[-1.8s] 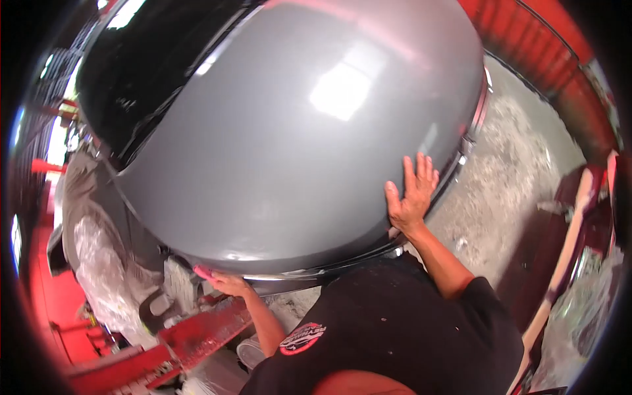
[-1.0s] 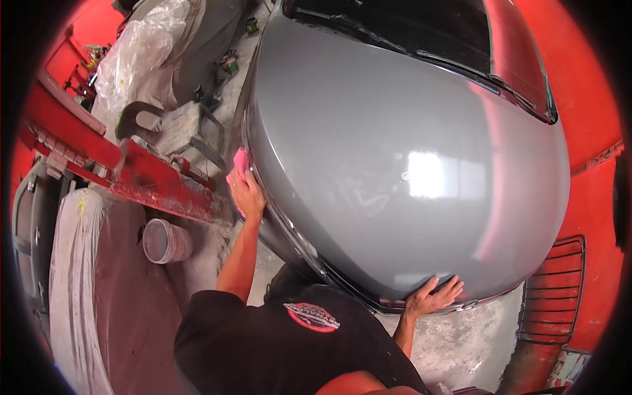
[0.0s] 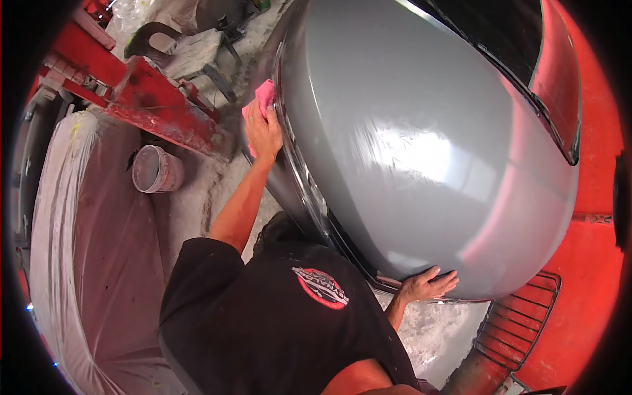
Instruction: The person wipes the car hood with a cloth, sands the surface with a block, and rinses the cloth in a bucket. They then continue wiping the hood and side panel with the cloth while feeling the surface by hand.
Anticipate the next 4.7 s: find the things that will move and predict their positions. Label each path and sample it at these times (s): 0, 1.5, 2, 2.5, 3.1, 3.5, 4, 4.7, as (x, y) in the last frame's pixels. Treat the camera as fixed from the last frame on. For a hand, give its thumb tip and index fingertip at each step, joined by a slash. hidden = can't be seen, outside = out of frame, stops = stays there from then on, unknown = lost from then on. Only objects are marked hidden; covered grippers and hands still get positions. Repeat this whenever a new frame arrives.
pink cloth: (263, 98) (267, 95) (265, 95) (268, 98) (262, 130) (311, 301) (390, 365) (461, 349)
left hand: (271, 105)/(260, 95) (271, 106)/(266, 94) (273, 104)/(266, 92) (281, 106)/(272, 91) (268, 133)/(271, 122) (317, 284)/(325, 290) (400, 358)/(411, 344) (514, 306)/(525, 292)
right hand: (438, 266)/(456, 270) (436, 267)/(455, 272) (434, 267)/(455, 273) (436, 269)/(456, 275) (427, 274)/(452, 275) (304, 318)/(324, 299) (390, 369)/(397, 361) (464, 350)/(463, 346)

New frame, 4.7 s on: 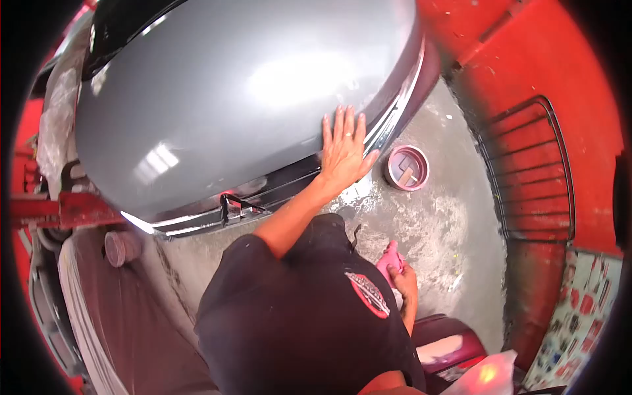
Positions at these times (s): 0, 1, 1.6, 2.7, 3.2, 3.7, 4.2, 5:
pink cloth: (390, 263) (456, 154) (434, 83) (398, 33) stops
left hand: (374, 149)/(359, 113) (376, 136)/(350, 116) (279, 128)/(240, 137) (278, 135)/(250, 138) (278, 134)/(256, 135) (278, 135)/(255, 135) (277, 139)/(255, 133) (273, 140)/(252, 137)
right hand: (391, 263)/(396, 256) (460, 158)/(454, 151) (433, 82)/(438, 74) (387, 39)/(395, 22) (385, 38)/(400, 21) (385, 38)/(391, 24) (387, 40)/(396, 23) (385, 41)/(398, 24)

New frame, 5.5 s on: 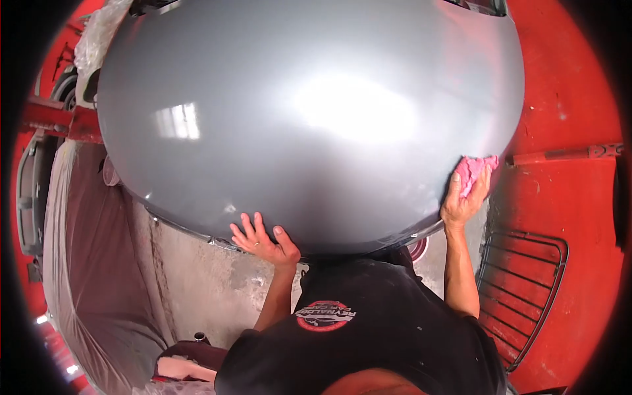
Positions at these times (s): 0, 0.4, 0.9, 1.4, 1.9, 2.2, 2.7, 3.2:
left hand: (276, 226)/(255, 210) (277, 226)/(261, 208) (272, 227)/(258, 212) (293, 221)/(259, 201) (283, 220)/(263, 200) (285, 218)/(262, 200) (282, 218)/(260, 201) (283, 219)/(255, 201)

